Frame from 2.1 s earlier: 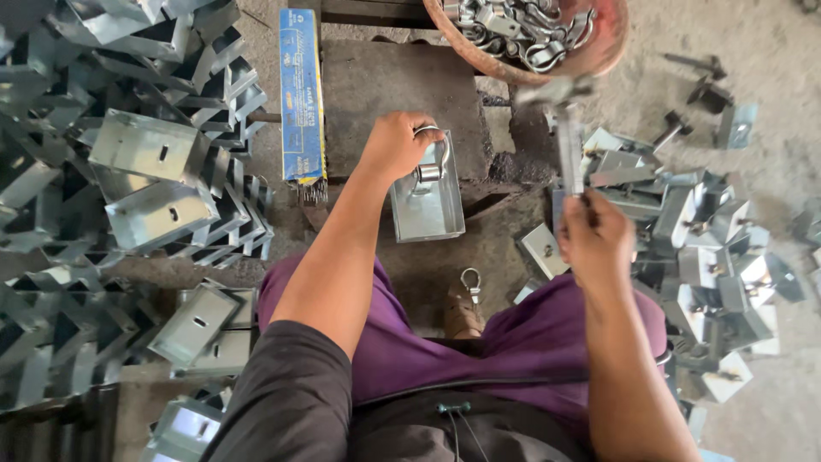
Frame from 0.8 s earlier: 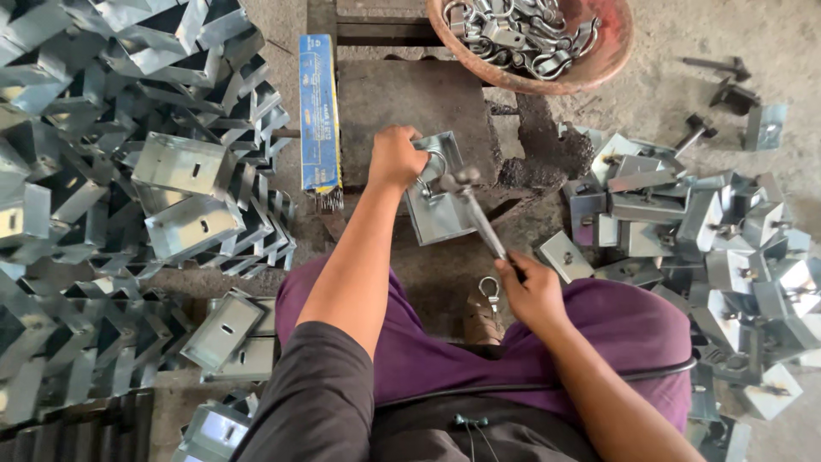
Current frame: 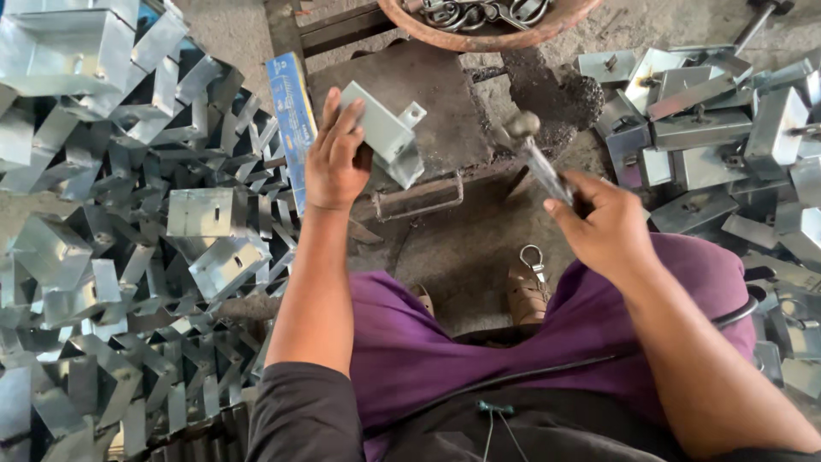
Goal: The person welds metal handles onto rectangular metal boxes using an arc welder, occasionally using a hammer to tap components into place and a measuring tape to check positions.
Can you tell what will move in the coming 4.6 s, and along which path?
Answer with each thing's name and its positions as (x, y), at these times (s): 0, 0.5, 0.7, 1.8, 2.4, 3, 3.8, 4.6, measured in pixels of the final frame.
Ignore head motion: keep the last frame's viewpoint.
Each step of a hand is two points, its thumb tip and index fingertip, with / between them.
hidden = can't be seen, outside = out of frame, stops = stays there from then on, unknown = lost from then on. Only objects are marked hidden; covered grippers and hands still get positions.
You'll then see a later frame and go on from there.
ball-peen hammer: (541, 167) (465, 146) (498, 128) (553, 148) stops
rectangular slotted metal box: (380, 133) (381, 136) (385, 136) (384, 153) (381, 147) (384, 147) (389, 154) (391, 150)
metal ring handle with tab: (410, 117) (413, 126) (414, 126) (378, 146) (375, 139) (379, 137) stops
black electrode holder with cable: hidden hidden hidden hidden (737, 244) (574, 113) (441, 170) (437, 169)
left hand: (360, 125)/(353, 132) (359, 125)/(348, 133) (354, 119)/(351, 128) (376, 144)/(371, 141) (371, 138)/(365, 132) (371, 136)/(368, 130) (376, 137)/(371, 133) (378, 134)/(373, 130)
right hand: (549, 199)/(559, 169) (469, 174)/(472, 146) (505, 165)/(508, 141) (672, 132)/(690, 105) (737, 226)/(736, 208) (603, 93)/(573, 106) (430, 206)/(450, 161) (426, 207)/(448, 160)

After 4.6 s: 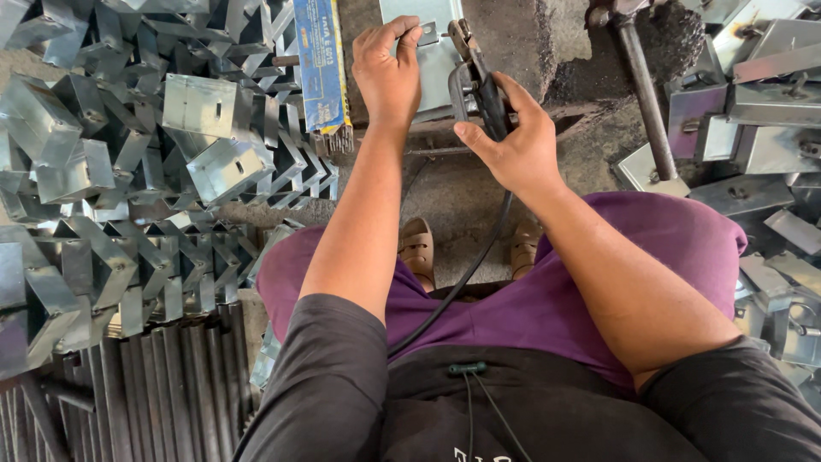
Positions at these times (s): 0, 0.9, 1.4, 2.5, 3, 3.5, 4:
rectangular slotted metal box: (430, 54) (423, 25) (428, 8) (431, 53) (417, 66) (406, 59) (419, 68)
metal ring handle with tab: (426, 35) (426, 9) outside hidden (414, 54) (379, 51) (408, 48)
black electrode holder with cable: (480, 85) (472, 68) (488, 45) (493, 91) (650, 44) (671, 51) (660, 47)
left hand: (418, 30)/(414, 24) (405, 7)/outside outside (409, 37)/(405, 34) (414, 98)/(353, 91) (429, 102)/(357, 100) (387, 133)/(461, 119)
right hand: (456, 127)/(495, 76) (448, 108)/(482, 55) (461, 89)/(500, 35) (479, 116)/(503, 74) (681, 30)/(640, 52) (699, 52)/(669, 66) (692, 42)/(652, 57)

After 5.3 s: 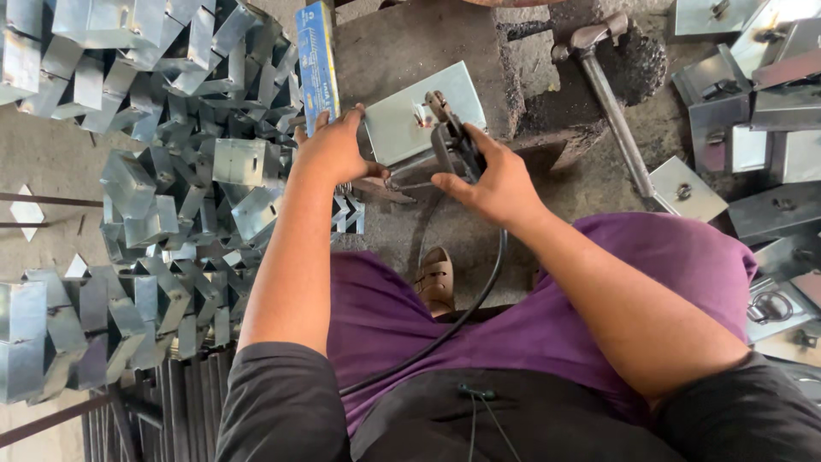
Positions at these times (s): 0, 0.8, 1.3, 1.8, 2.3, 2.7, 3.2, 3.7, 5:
black electrode holder with cable: (454, 141) (454, 148) (454, 148) (478, 130) (549, 199) (637, 158) (659, 164) (563, 234) (593, 214)
long thin welding rod: hidden hidden hidden hidden hidden hidden (182, 382) (357, 305) (437, 237)
left hand: (386, 182)/(357, 103) (389, 177)/(357, 99) (390, 179)/(360, 99) (386, 176)/(357, 94) (344, 168)/(338, 173) (350, 175)/(340, 175) (134, 413)/(146, 399) (386, 274)/(380, 271) (420, 258)/(418, 255)
right hand: (435, 182)/(472, 124) (439, 186)/(470, 131) (436, 187)/(465, 131) (468, 142)/(486, 100) (512, 234)/(536, 177) (601, 186)/(638, 146) (623, 187)/(651, 146) (542, 244)/(563, 210) (565, 235)/(585, 185)

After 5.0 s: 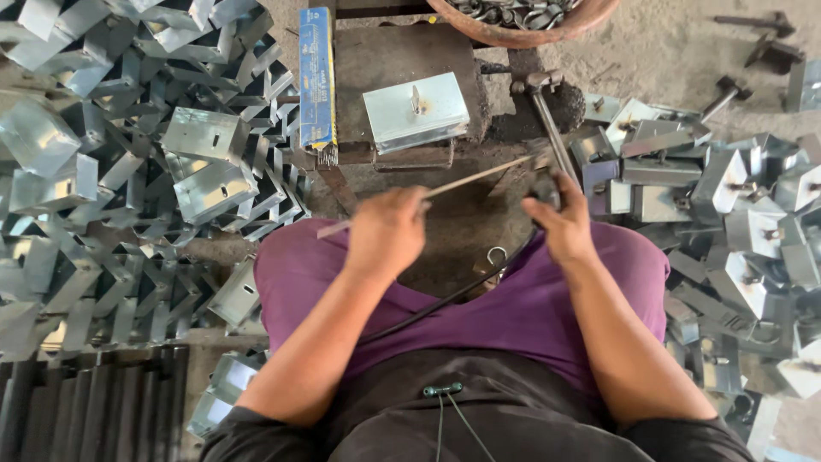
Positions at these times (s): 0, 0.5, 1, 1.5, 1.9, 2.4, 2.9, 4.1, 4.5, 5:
black electrode holder with cable: (546, 186) (518, 244) (733, 161) (420, 286) (415, 251) (414, 250) (435, 221) (410, 246) (404, 253) (405, 246)
long thin welding rod: (430, 194) (452, 150) (410, 172) (368, 194) (373, 168) (373, 167) (386, 149) (369, 168) stops
left hand: (423, 202)/(421, 199) (368, 134)/(352, 133) (319, 128)/(292, 111) (303, 128)/(290, 118) (297, 126)/(285, 119) (298, 127)/(289, 121) (297, 129)/(291, 124) (290, 129)/(284, 124) stops
right hand: (528, 200)/(539, 167) (519, 257)/(510, 228) (740, 150)/(761, 148) (419, 301)/(418, 250) (410, 272)/(412, 215) (411, 271)/(411, 213) (413, 250)/(434, 189) (410, 264)/(403, 216) stops

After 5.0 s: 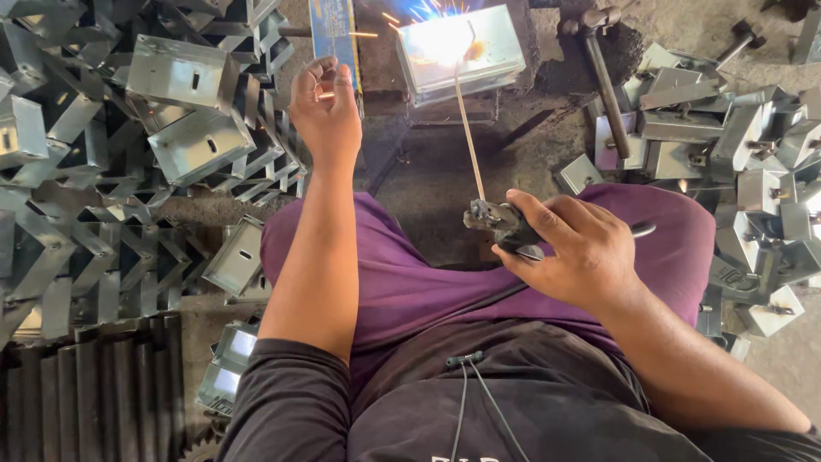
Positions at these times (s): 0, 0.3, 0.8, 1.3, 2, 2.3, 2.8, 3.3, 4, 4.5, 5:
rectangular slotted metal box: (460, 53) (460, 53) (460, 53) (460, 53) (460, 53) (460, 53) (460, 53) (460, 53) (541, 73) outside outside
metal ring handle with tab: (468, 36) (468, 36) (468, 36) (468, 36) (468, 36) (468, 36) (468, 36) (468, 36) (566, 102) outside outside
black electrode holder with cable: (508, 227) (508, 225) (508, 226) (511, 223) (511, 220) (513, 226) (531, 215) (729, 222) (637, 297) hidden hidden
long thin welding rod: (467, 131) (466, 127) (463, 128) (471, 129) (473, 129) (472, 129) (494, 135) hidden hidden hidden hidden
left hand: (342, 67)/(335, 61) (341, 67)/(333, 61) (341, 68)/(333, 60) (343, 68)/(336, 63) (340, 68)/(334, 63) (343, 67)/(336, 65) (340, 68)/(332, 59) (386, 118)/(353, 55) (470, 127)/(503, 49) (756, 235)/outside (375, 213)/(376, 167)
right hand: (503, 245)/(512, 190) (501, 242)/(511, 189) (502, 245)/(513, 191) (503, 243)/(515, 190) (503, 238)/(515, 189) (504, 245)/(521, 189) (526, 230)/(560, 183) (774, 247)/(753, 242) (645, 282)/(634, 293) (658, 295)/(650, 303) (720, 227)/(712, 228)

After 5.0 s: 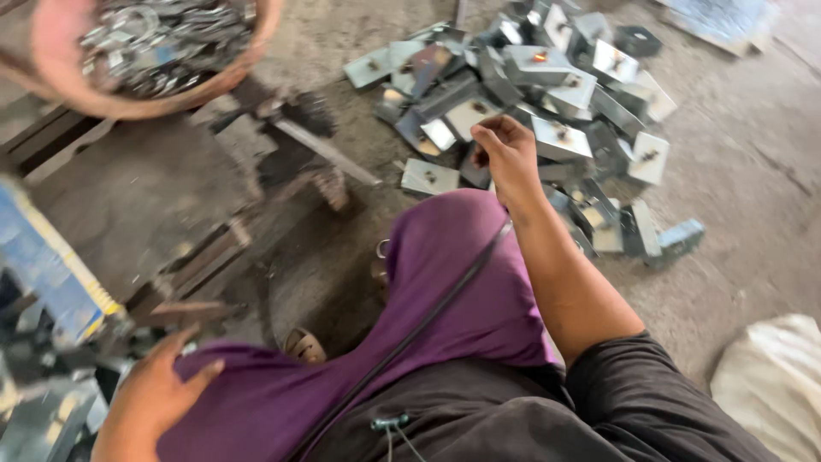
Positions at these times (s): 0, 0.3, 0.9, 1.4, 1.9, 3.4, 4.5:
rectangular slotted metal box: outside outside outside outside (155, 295) (226, 271) (226, 271)
dark flat metal strip: hidden hidden (253, 224) (257, 234) (298, 222) (247, 224) (227, 230)
left hand: (225, 363)/(196, 326) (149, 455)/(136, 452) (88, 400)/(65, 406) outside (69, 352)/(43, 343) (151, 121)/(126, 101) (107, 229)/(139, 226)
right hand: (475, 128)/(474, 131) (295, 149)/(296, 148) (263, 199)/(267, 194) (260, 197)/(260, 193) (270, 195)/(270, 194) (243, 237)/(237, 210) (238, 228)/(233, 226)

